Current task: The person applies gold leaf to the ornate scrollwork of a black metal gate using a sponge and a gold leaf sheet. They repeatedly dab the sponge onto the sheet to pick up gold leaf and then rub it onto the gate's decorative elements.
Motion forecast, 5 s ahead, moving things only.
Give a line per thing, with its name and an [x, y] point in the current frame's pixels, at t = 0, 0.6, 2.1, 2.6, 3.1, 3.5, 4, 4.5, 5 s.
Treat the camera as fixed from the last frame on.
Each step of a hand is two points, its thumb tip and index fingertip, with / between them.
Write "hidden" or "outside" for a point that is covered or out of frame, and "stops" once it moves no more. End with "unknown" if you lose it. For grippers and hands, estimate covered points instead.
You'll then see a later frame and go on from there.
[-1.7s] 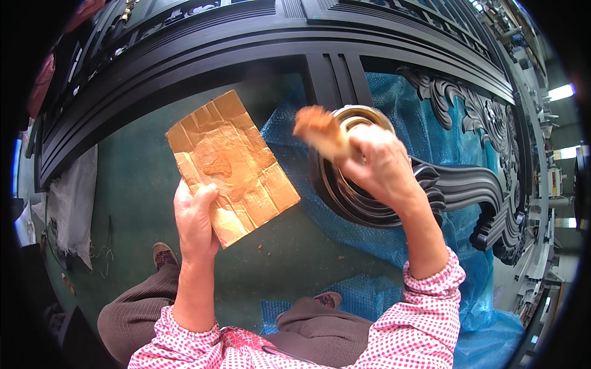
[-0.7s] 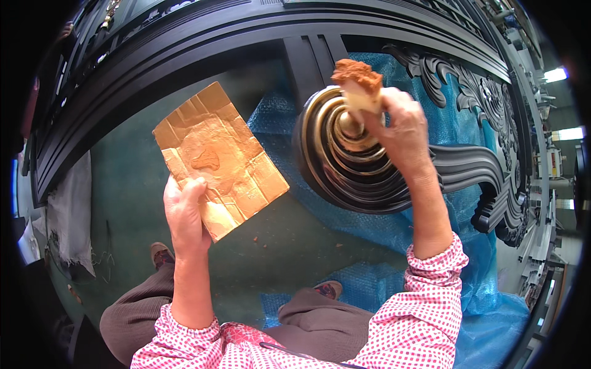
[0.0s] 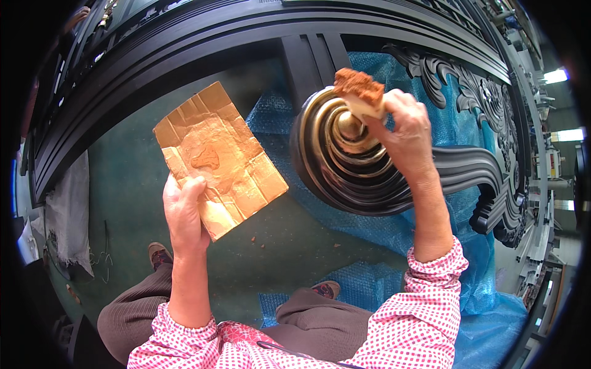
gold-coated cardboard sheet: [220, 160] [222, 159] [227, 162] [224, 164] [232, 163] stops
gold-stained sponge: [361, 95] [385, 85] [381, 131] [403, 150] [348, 161] [386, 147] [333, 116] [336, 110] [382, 122]
left hand: [199, 176]/[199, 156] [201, 182]/[199, 158] [205, 183]/[206, 156] [202, 181]/[202, 157] [210, 182]/[210, 156] [211, 180]/[211, 158] stops
right hand: [369, 115]/[378, 103] [378, 107]/[390, 99] [385, 147]/[401, 143] [387, 171]/[401, 163] [360, 182]/[372, 175] [376, 165]/[390, 159] [346, 143]/[358, 132] [344, 139]/[357, 128] [377, 152]/[391, 144]

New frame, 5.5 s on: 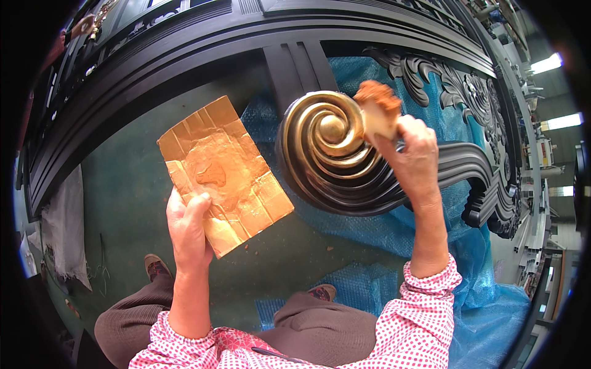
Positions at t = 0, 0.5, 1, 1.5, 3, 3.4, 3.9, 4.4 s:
gold-coated cardboard sheet: [224, 174] [255, 187] [264, 188] [223, 172] [207, 171] [206, 170] [202, 171] [199, 172]
gold-stained sponge: [379, 111] [355, 155] [276, 219] [376, 121] [314, 98] [364, 125] [293, 145] [336, 128]
left hand: [203, 197]/[202, 172] [238, 207]/[236, 176] [248, 209]/[244, 178] [206, 194]/[202, 168] [190, 193]/[186, 172] [188, 192]/[184, 170] [186, 193]/[183, 173] [182, 194]/[180, 173]
right hand: [374, 136]/[388, 131] [328, 188]/[335, 157] [302, 214]/[302, 199] [369, 145]/[386, 142] [322, 125]/[332, 111] [356, 154]/[363, 140] [324, 156]/[334, 145] [340, 150]/[347, 140]

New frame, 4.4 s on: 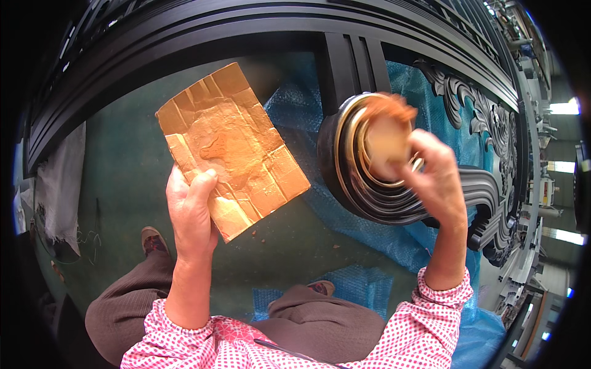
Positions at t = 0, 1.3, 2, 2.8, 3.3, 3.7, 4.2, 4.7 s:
gold-coated cardboard sheet: [232, 150] [217, 144] [215, 143] [223, 142] [229, 141] [273, 156] [362, 206] [367, 224]
gold-stained sponge: [389, 135] [327, 168] [358, 186] [350, 147] [364, 217] [431, 207] [448, 246] [397, 243]
left hand: [209, 173]/[208, 147] [195, 165]/[196, 142] [192, 160]/[194, 143] unknown
right hand: [390, 158]/[396, 149] [357, 186]/[364, 178] [374, 205]/[382, 192] [350, 178]/[366, 169] [371, 223]/[382, 211] [415, 215]/[437, 214] [419, 245]/[432, 234] [387, 248]/[408, 233]

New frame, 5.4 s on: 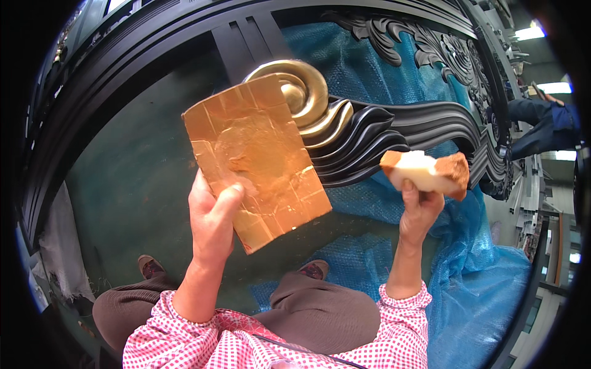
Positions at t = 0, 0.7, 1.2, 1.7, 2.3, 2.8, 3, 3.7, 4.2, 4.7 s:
gold-coated cardboard sheet: [256, 161] [214, 144] [200, 144] [184, 147] [183, 149] [186, 149] [187, 149] [184, 151] [184, 152] [192, 155]
gold-stained sponge: [425, 173] [388, 168] [397, 172] [383, 171] [369, 152] [399, 137] [366, 139] [373, 110] [403, 110] [420, 121]
left hand: [236, 187]/[234, 153] [195, 175]/[192, 137] [189, 179]/[182, 142] [168, 179]/[163, 147] [166, 178]/[159, 148] [169, 178]/[163, 149] [168, 178]/[164, 150] [164, 179]/[161, 152] [165, 181]/[160, 152] [173, 185]/[167, 152]
right hand: [399, 180]/[406, 164] [366, 177]/[370, 159] [382, 183]/[385, 162] [358, 177]/[375, 165] [351, 161]/[366, 147] [373, 144]/[386, 132] [357, 145]/[371, 129] [365, 122]/[380, 104] [389, 123]/[402, 109] [402, 130]/[413, 122]

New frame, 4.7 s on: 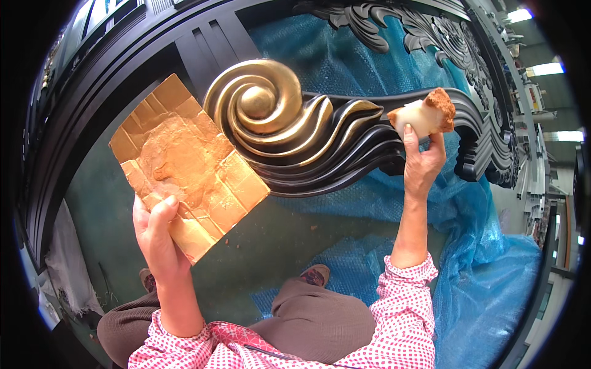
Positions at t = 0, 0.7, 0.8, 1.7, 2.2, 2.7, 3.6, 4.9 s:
gold-coated cardboard sheet: [187, 168] [189, 166] [190, 167] [175, 163] [172, 162] [171, 162] [168, 163] [173, 164]
gold-stained sponge: [422, 116] [401, 104] [396, 104] [334, 179] [320, 180] [331, 169] [331, 152] [369, 116]
left hand: [169, 199]/[162, 166] [170, 197]/[165, 166] [170, 198]/[165, 167] [157, 193]/[153, 167] [157, 189]/[152, 168] [158, 188]/[151, 166] [155, 187]/[150, 175] [159, 191]/[152, 172]
right hand: [404, 127]/[415, 118] [379, 128]/[395, 118] [375, 130]/[392, 121] [328, 188]/[342, 169] [324, 180]/[331, 162] [334, 169]/[341, 156] [333, 151]/[337, 135] [361, 124]/[364, 108]

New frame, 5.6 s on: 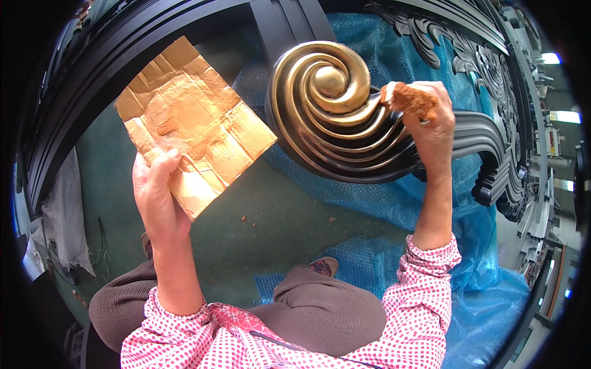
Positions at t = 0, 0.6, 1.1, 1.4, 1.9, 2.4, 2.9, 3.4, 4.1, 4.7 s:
gold-stained sponge: [408, 100] [405, 87] [387, 89] [383, 83] [324, 113] [348, 135] [345, 94] [357, 75] [356, 139] [382, 65]
right hand: [405, 107]/[406, 92] [405, 103]/[414, 94] [399, 102]/[410, 95] [397, 101]/[409, 95] [348, 126]/[354, 113] [367, 134]/[372, 121] [356, 110]/[363, 94] [351, 98]/[360, 83] [359, 113]/[349, 104] [393, 96]/[398, 76]

